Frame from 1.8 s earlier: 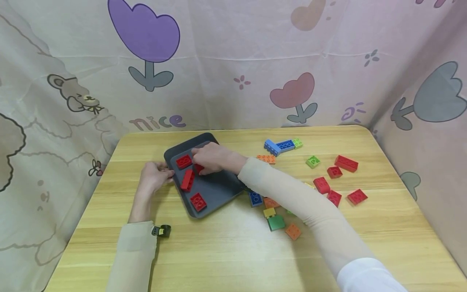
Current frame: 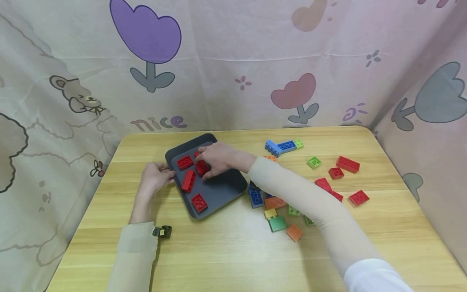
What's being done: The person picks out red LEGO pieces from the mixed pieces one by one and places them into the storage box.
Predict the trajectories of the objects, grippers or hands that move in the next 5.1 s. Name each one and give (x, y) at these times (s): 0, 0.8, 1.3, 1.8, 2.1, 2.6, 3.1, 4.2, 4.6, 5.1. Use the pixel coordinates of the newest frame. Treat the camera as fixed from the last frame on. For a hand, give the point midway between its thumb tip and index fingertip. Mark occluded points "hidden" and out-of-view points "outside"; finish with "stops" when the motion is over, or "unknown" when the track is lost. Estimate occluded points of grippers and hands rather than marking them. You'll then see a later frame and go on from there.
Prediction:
right hand: (193, 172) (207, 167) (224, 157) (245, 146) (261, 151) (284, 153) (304, 154) (317, 175) (316, 182) (315, 186)

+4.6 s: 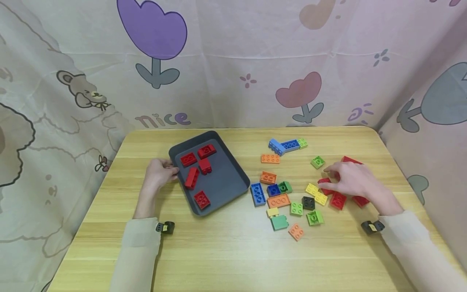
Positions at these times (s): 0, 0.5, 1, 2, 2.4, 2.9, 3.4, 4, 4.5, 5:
red rectangular LEGO brick: (325, 186) (326, 186) (327, 184) (323, 172) (317, 168) (305, 163) (295, 159) (282, 158) (269, 158) (254, 159)
right hand: (319, 182) (319, 186) (320, 185) (316, 176) (310, 171) (298, 166) (286, 162) (274, 162) (261, 162) (245, 163)

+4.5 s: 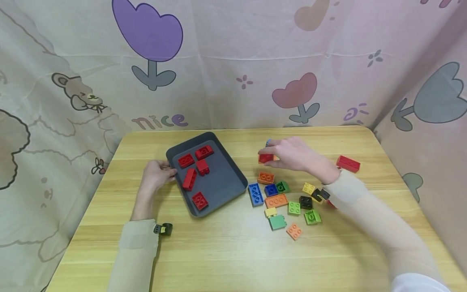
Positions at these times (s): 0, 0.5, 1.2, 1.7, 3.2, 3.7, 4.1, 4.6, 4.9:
red rectangular LEGO brick: (266, 158) (251, 159) (234, 160) (224, 159) (216, 165) (216, 165) (216, 164) stops
right hand: (258, 162) (243, 163) (227, 164) (216, 162) (210, 166) (210, 167) (207, 167) (208, 163) (211, 161)

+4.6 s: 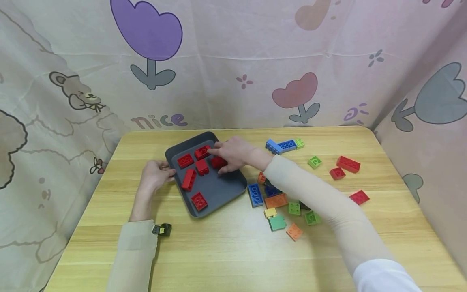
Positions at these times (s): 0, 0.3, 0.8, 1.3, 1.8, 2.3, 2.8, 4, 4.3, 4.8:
right hand: (207, 163) (210, 161) (221, 159) (237, 152) (259, 149) (285, 148) (306, 154) (330, 172) (331, 173) (333, 176)

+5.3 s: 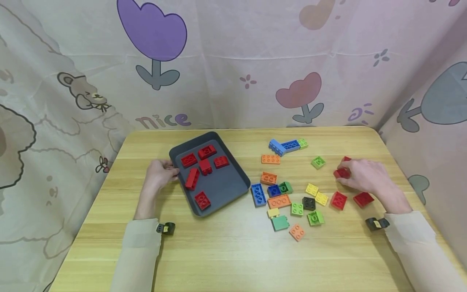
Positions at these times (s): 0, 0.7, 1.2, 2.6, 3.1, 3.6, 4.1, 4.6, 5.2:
red square LEGO brick: (341, 174) (342, 171) (340, 167) (307, 157) (293, 157) (276, 158) (260, 161) (245, 165) (230, 174)
right hand: (337, 177) (337, 175) (334, 172) (303, 161) (287, 161) (270, 162) (254, 164) (238, 169) (223, 178)

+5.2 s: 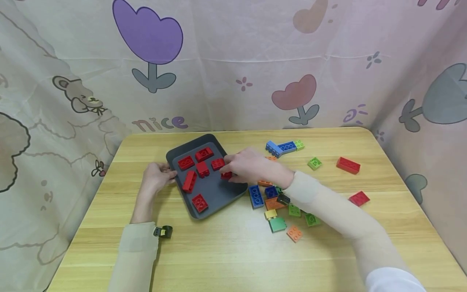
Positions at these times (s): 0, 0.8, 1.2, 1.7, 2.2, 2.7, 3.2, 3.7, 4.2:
red square LEGO brick: (227, 175) (212, 181) (206, 184) (202, 186) (200, 189) (201, 189) (203, 186) stops
right hand: (220, 179) (205, 184) (201, 187) (197, 188) (196, 189) (196, 189) (196, 190) (203, 189) (216, 187)

